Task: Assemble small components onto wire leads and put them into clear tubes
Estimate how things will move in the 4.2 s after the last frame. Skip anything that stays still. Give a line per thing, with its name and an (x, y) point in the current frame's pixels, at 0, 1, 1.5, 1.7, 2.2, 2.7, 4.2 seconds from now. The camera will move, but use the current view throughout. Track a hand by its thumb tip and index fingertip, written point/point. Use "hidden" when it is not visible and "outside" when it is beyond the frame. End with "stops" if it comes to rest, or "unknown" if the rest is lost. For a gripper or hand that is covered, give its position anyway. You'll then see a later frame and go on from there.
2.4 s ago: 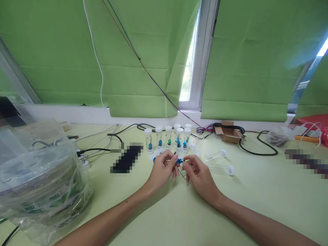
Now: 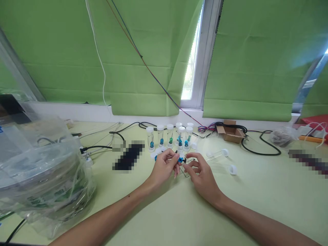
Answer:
left hand: (181, 154)/(177, 160) (183, 156)/(178, 163) (184, 157)/(179, 163) (184, 156)/(179, 163) (184, 157)/(181, 163) (184, 155)/(184, 161) (185, 155)/(184, 160)

